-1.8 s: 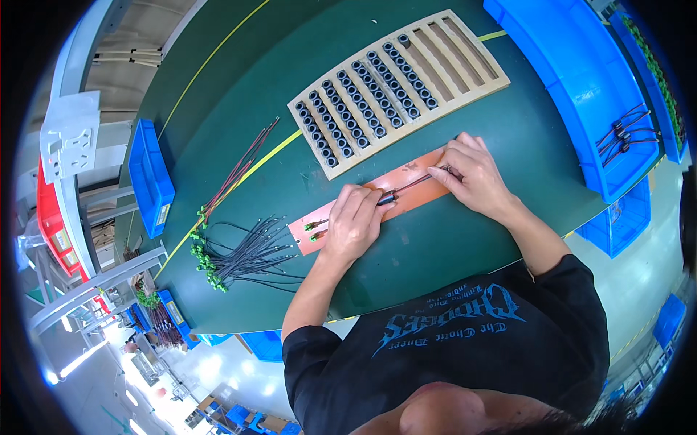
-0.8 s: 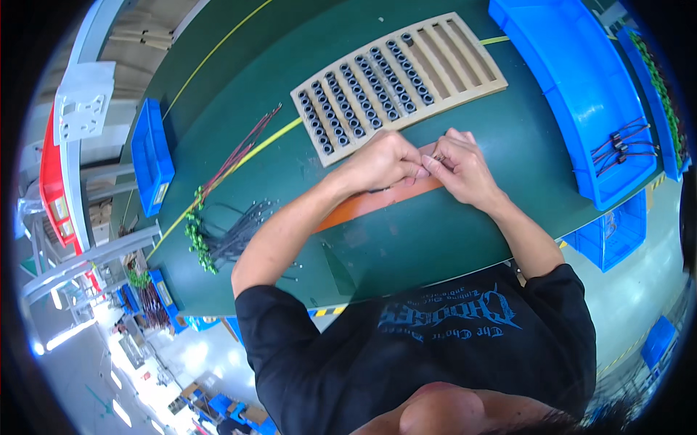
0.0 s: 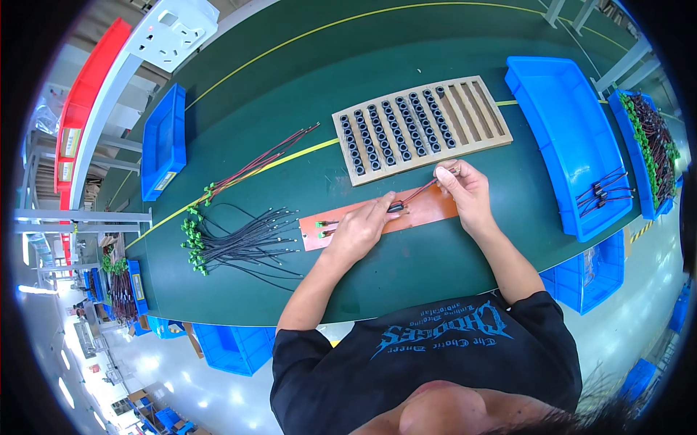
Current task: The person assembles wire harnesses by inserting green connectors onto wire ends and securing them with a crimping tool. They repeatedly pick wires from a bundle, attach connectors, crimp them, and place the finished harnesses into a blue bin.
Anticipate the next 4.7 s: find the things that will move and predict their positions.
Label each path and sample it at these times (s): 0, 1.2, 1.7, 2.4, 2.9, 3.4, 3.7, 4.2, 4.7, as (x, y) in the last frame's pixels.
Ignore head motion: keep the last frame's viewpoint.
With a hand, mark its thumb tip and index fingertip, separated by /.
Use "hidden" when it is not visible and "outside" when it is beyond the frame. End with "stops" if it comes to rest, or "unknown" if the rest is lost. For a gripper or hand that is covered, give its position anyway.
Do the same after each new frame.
red and black wire harness with ferrite core: (396, 206) (403, 202) (399, 183) (427, 171) (445, 160) (466, 129) (462, 139) (458, 154) (430, 168)
left hand: (392, 217)/(392, 194) (412, 196)/(417, 197) (387, 179)/(408, 174) (417, 178)/(431, 162) (430, 190)/(444, 197) (436, 244)/(445, 221) (442, 256)/(454, 241) (452, 272)/(461, 249) (433, 177)/(432, 153)
right hand: (440, 173)/(440, 179) (438, 181)/(447, 188) (414, 92)/(412, 112) (433, 69)/(435, 89) (446, 60)/(450, 79) (470, 42)/(469, 55) (454, 48)/(456, 62) (438, 58)/(444, 77) (429, 77)/(440, 96)

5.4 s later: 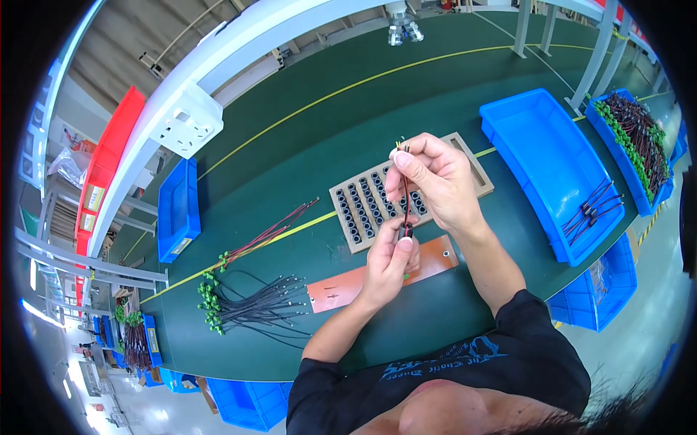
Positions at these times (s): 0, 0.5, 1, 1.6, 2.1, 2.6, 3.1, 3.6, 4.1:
red and black wire harness with ferrite core: (406, 229) (388, 224) (591, 127) (592, 187) (583, 196) hidden hidden hidden hidden
left hand: (406, 239)/(415, 221) (393, 234)/(405, 229) (378, 229)/(367, 202) (378, 227)/(375, 210) (399, 240)/(397, 235) (424, 261)/(424, 252) (439, 310)/(447, 299) (246, 253)/(254, 247) (242, 270)/(240, 267)
right hand: (398, 155)/(394, 160) (378, 200)/(383, 202) (600, 105)/(590, 115) (592, 181)/(594, 181) (581, 190)/(584, 187) (576, 188)/(577, 181) (435, 156)/(429, 142) (430, 149)/(434, 141) (429, 151)/(431, 143)

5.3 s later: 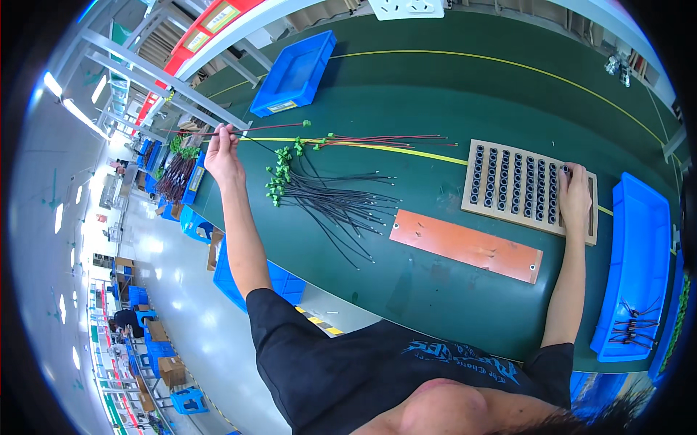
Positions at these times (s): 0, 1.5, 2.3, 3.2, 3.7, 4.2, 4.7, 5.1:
black ferrite core: (567, 172) (554, 179) (527, 179) (512, 184) (571, 172) (508, 198) (458, 230) (454, 229)
red and black wire pair with green connectors: (237, 132) (484, 197) (482, 201) (468, 199) (509, 187) (517, 193) (493, 233) (484, 234)
left hand: (222, 129)/(222, 123) (482, 196)/(483, 201) (509, 200)/(511, 202) (502, 194)/(504, 148) (490, 195)/(493, 199) (468, 210)/(464, 214) (420, 235)/(426, 216) (409, 221)/(414, 207)
right hand: (565, 171)/(569, 165) (552, 172)/(543, 169) (532, 179)/(523, 166) (515, 186)/(510, 161) (581, 170)/(566, 155) (524, 191)/(507, 185) (472, 228)/(459, 219) (468, 230)/(456, 221)

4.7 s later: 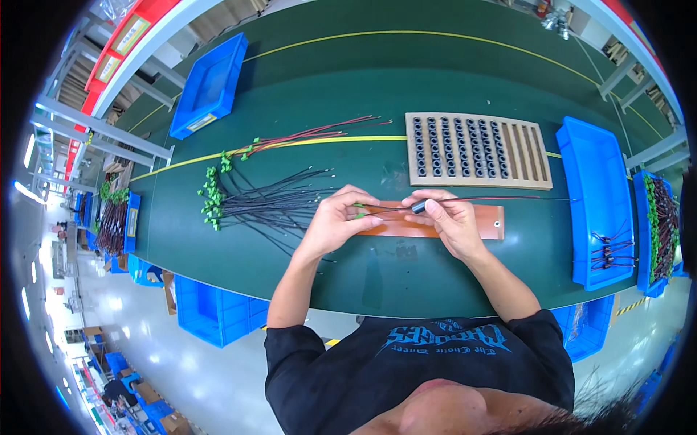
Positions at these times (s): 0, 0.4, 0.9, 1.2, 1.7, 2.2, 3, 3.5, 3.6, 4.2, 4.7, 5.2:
black ferrite core: (420, 207) (414, 209) (415, 212) (415, 214) (415, 214) (414, 214) (413, 216) (411, 220) (411, 220) (412, 220) (412, 220) (436, 208)
red and black wire pair with green connectors: (452, 200) (441, 204) (439, 208) (442, 209) (443, 208) (442, 208) (441, 210) (428, 202) (421, 203) (401, 192) (414, 200) (431, 186)
left hand: (376, 221)/(378, 201) (360, 209)/(362, 195) (363, 215)/(361, 194) (363, 216)/(364, 198) (368, 243)/(365, 226) (360, 227)/(365, 218) (362, 225)/(369, 214) (368, 223)/(376, 204) (384, 237)/(401, 220) (359, 169)/(370, 152) (409, 187)/(414, 181) (407, 186)/(411, 180)
right hand: (430, 201)/(413, 195) (424, 204)/(409, 198) (424, 207)/(410, 201) (423, 210)/(410, 204) (422, 208)/(409, 207) (423, 208)/(409, 206) (420, 211)/(407, 209) (411, 212)/(403, 212) (408, 215)/(404, 215) (408, 212)/(407, 218) (409, 225)/(410, 216) (440, 207)/(439, 201)

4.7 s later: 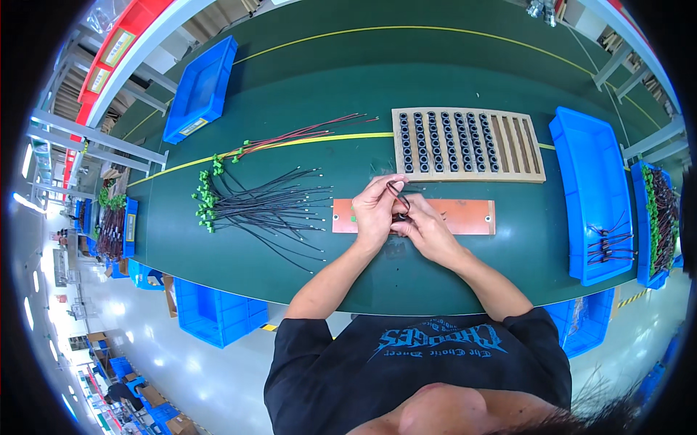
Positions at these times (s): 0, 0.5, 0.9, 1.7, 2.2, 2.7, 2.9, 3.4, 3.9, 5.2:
black ferrite core: (400, 217) (424, 205) (426, 204) (426, 203) (427, 211) (426, 212) (424, 213) hidden hidden (419, 218)
red and black wire pair with green connectors: (401, 197) (418, 182) (420, 183) (419, 192) (425, 219) (421, 220) (419, 223) (438, 208) (438, 205) (432, 213)
left hand: (396, 184)/(401, 178) (394, 183)/(397, 177) (404, 189)/(401, 183) (401, 197)/(398, 194) (414, 218)/(412, 218) (415, 217)/(416, 217) (415, 220)/(414, 217) (428, 215)/(432, 203) (433, 212)/(439, 206) (408, 210)/(418, 198)
right hand: (396, 222)/(397, 214) (428, 203)/(428, 197) (431, 202)/(432, 198) (431, 202)/(435, 198) (433, 208)/(440, 206) (440, 212)/(439, 205) (435, 214)/(440, 211) (461, 204)/(464, 203) (451, 206)/(453, 206) (445, 210)/(448, 209)

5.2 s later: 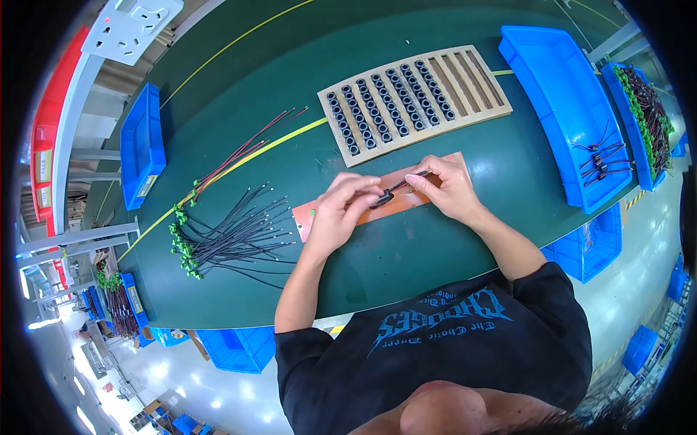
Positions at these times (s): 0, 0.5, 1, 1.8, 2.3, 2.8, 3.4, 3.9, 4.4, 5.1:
black ferrite core: (383, 198) (386, 198) (386, 208) (390, 208) (391, 209) (385, 201) (385, 198) (384, 198) (390, 196) (400, 190)
red and black wire pair with green connectors: (395, 188) (397, 192) (396, 201) (399, 199) (398, 198) (394, 195) (396, 192) (396, 193) (400, 191) (410, 185)
left hand: (369, 194)/(375, 178) (374, 207)/(377, 187) (371, 204)/(375, 193) (379, 212)/(386, 196) (382, 222)/(391, 203) (385, 212)/(387, 196) (388, 206)/(387, 193) (386, 204)/(375, 192) (387, 203)/(374, 191) (418, 180)/(417, 165)
right hand: (409, 180)/(412, 177) (412, 184)/(419, 184) (414, 183)/(423, 183) (413, 184)/(424, 185) (413, 185)/(424, 184) (414, 185)/(424, 184) (425, 180)/(433, 180) (429, 177)/(434, 177) (434, 176)/(442, 176) (439, 172)/(449, 172)

